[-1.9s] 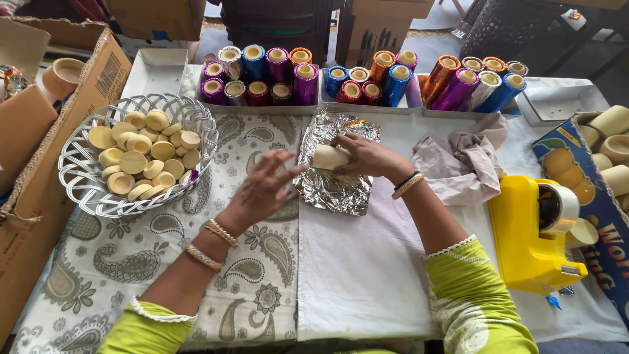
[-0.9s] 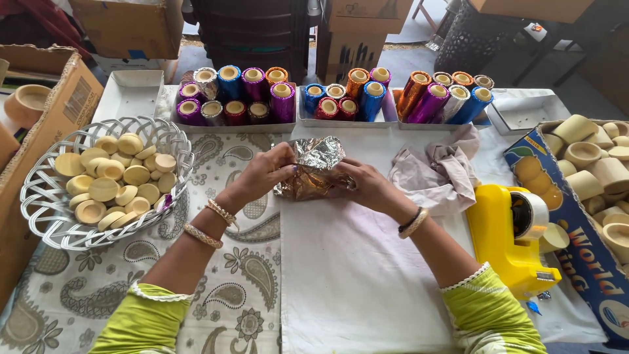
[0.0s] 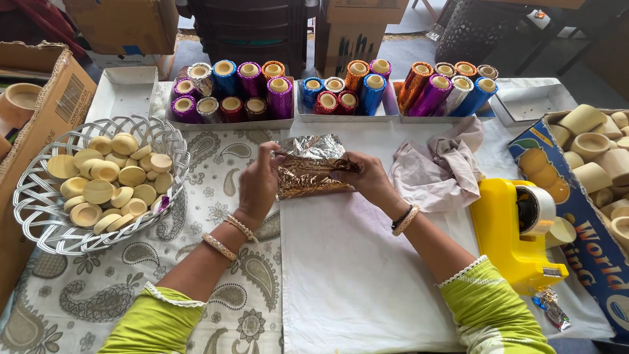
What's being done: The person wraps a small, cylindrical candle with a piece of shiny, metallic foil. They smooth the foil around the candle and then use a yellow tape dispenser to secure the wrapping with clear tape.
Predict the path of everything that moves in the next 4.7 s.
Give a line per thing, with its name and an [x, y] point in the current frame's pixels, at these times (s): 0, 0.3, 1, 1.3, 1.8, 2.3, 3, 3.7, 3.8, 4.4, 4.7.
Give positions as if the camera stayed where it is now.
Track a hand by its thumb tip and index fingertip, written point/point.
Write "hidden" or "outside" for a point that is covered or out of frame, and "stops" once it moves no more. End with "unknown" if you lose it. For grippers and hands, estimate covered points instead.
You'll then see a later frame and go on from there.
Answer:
copper and silver foil sheet: [313, 169] [315, 161] [318, 163] [315, 163] [314, 161] [314, 161] [304, 162] [306, 170] [309, 170] [300, 170] [300, 171]
small multicoloured foil scrap: [552, 310] [552, 310] [552, 310] [552, 310] [552, 310] [540, 303] [316, 174] [309, 169] [305, 173] [91, 209] hidden
left hand: [278, 157]/[273, 146] [311, 185]/[318, 176] [307, 189]/[328, 165] [307, 189]/[325, 166] [311, 187]/[326, 165] [311, 186]/[323, 164] [312, 188]/[310, 173] [304, 176]/[301, 172] [299, 176]/[296, 172] [88, 227]/[90, 215] outside
right hand: [332, 176]/[339, 169] [333, 174]/[339, 167] [344, 154]/[343, 152] [335, 171]/[338, 150] [377, 193]/[390, 173] [534, 310]/[547, 301] [321, 179]/[328, 171] [312, 175]/[314, 162] [312, 177]/[313, 163] [310, 190]/[310, 168] [311, 191]/[310, 169]

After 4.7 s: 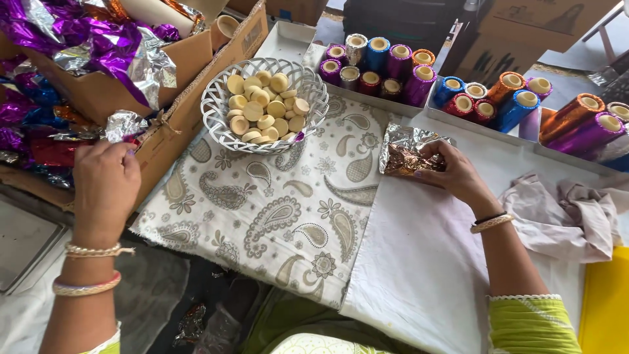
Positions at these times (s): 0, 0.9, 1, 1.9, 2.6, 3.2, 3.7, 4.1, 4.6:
left hand: [130, 152]/[130, 150] [138, 160]/[126, 165] [136, 160]/[125, 166] [163, 157]/[146, 130] [130, 125]/[132, 123] [152, 134]/[137, 129] [398, 165]/[390, 134] [399, 148]/[400, 130] [400, 169]/[416, 135]

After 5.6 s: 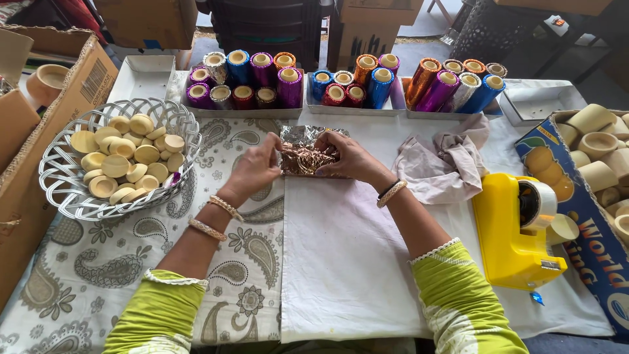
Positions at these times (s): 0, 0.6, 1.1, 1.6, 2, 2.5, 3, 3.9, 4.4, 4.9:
copper and silver foil sheet: [308, 153] [308, 154] [308, 155] [309, 154] [308, 153] [322, 156] [319, 158] [319, 154] [317, 155] [326, 154]
left hand: [273, 168]/[277, 152] [277, 173]/[278, 157] [279, 176]/[279, 156] [281, 177]/[283, 157] [278, 177]/[280, 159] [304, 176]/[315, 154] [309, 170]/[306, 144] [303, 145]/[294, 134] [289, 141]/[286, 137] [331, 180]/[330, 153]
right hand: [317, 173]/[317, 146] [317, 174]/[317, 147] [316, 174]/[317, 147] [317, 174]/[317, 146] [317, 175]/[316, 146] [329, 154]/[331, 138] [329, 160]/[329, 151] [336, 145]/[346, 134] stops

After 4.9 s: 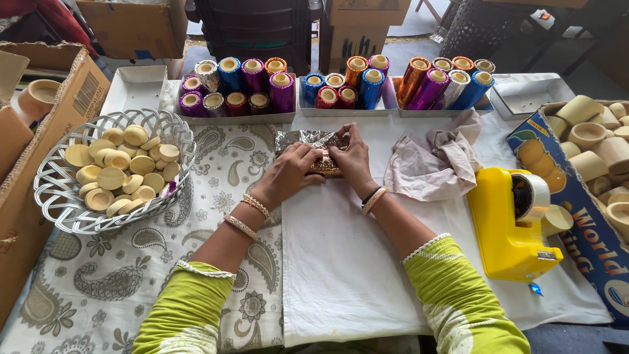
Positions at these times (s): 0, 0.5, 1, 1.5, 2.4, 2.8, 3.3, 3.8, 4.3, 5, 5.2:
copper and silver foil sheet: [318, 155] [322, 156] [323, 157] [322, 156] [336, 146] [329, 148] [328, 150] [333, 149] [332, 149] stops
left hand: [324, 182]/[322, 154] [325, 183]/[323, 154] [326, 182]/[321, 156] [327, 182]/[321, 156] [339, 173]/[336, 147] [330, 168]/[328, 146] [325, 162]/[325, 148] [326, 162]/[327, 149] [322, 163]/[326, 147] [320, 172]/[322, 149] [318, 176]/[321, 152]
right hand: [332, 145]/[341, 133] [336, 144]/[342, 134] [342, 147]/[344, 134] [345, 143]/[347, 133] [358, 127]/[364, 117] [345, 166]/[343, 145] [347, 168]/[344, 146] [356, 150]/[359, 133] [359, 148]/[360, 134] [450, 138]/[453, 126] [529, 197]/[537, 193]

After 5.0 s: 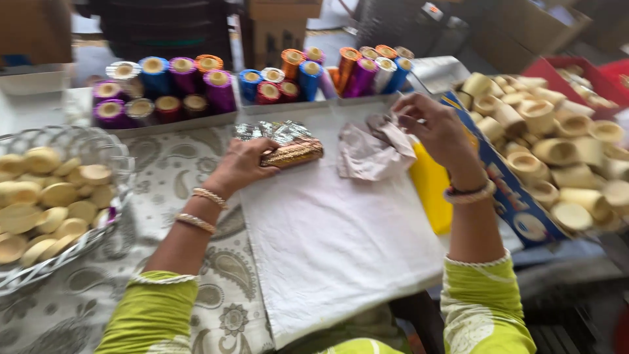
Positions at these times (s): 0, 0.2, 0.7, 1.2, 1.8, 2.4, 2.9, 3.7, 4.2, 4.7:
piece of clear tape: hidden hidden hidden [475, 200] [479, 212] [471, 228] [325, 144] [292, 139] [291, 142] [288, 146]
left hand: [280, 172]/[278, 148] [278, 176]/[278, 151] [279, 176]/[278, 151] [280, 177]/[279, 154] [281, 177]/[278, 153] [285, 179]/[280, 155] [284, 183]/[285, 160] [290, 178]/[290, 154] [293, 182]/[287, 164] [292, 182]/[288, 164]
right hand: [398, 123]/[399, 112] [466, 166]/[471, 161] [472, 198]/[475, 196] [483, 200]/[482, 197] [483, 219]/[486, 216] [471, 231]/[475, 232] [324, 149]/[331, 145] [290, 135]/[297, 133] [289, 153]/[293, 148] [288, 156]/[289, 150]

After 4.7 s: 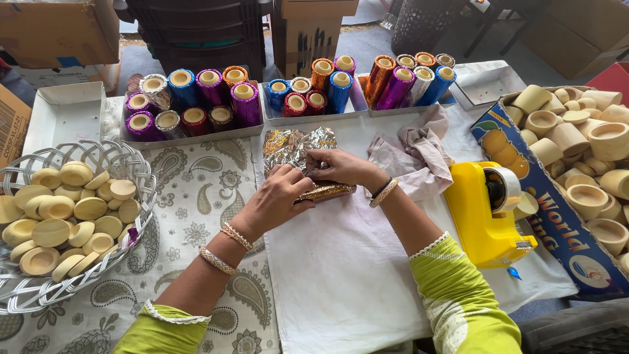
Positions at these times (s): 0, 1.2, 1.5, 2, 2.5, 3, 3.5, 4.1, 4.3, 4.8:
left hand: [313, 207]/[309, 189] [315, 206]/[309, 188] [315, 207]/[311, 188] [316, 208]/[311, 189] [315, 208]/[311, 183] [314, 208]/[311, 182] [312, 207]/[308, 180] [308, 204]/[300, 175] [309, 204]/[302, 176] [311, 208]/[306, 181]
right hand: [310, 175]/[312, 168] [330, 151]/[330, 148] [326, 164]/[329, 154] [334, 139]/[336, 133] [348, 140]/[346, 131] [361, 134]/[352, 128] [331, 190]/[317, 165] [326, 204]/[313, 180] [326, 203]/[317, 177] [320, 178]/[317, 174]

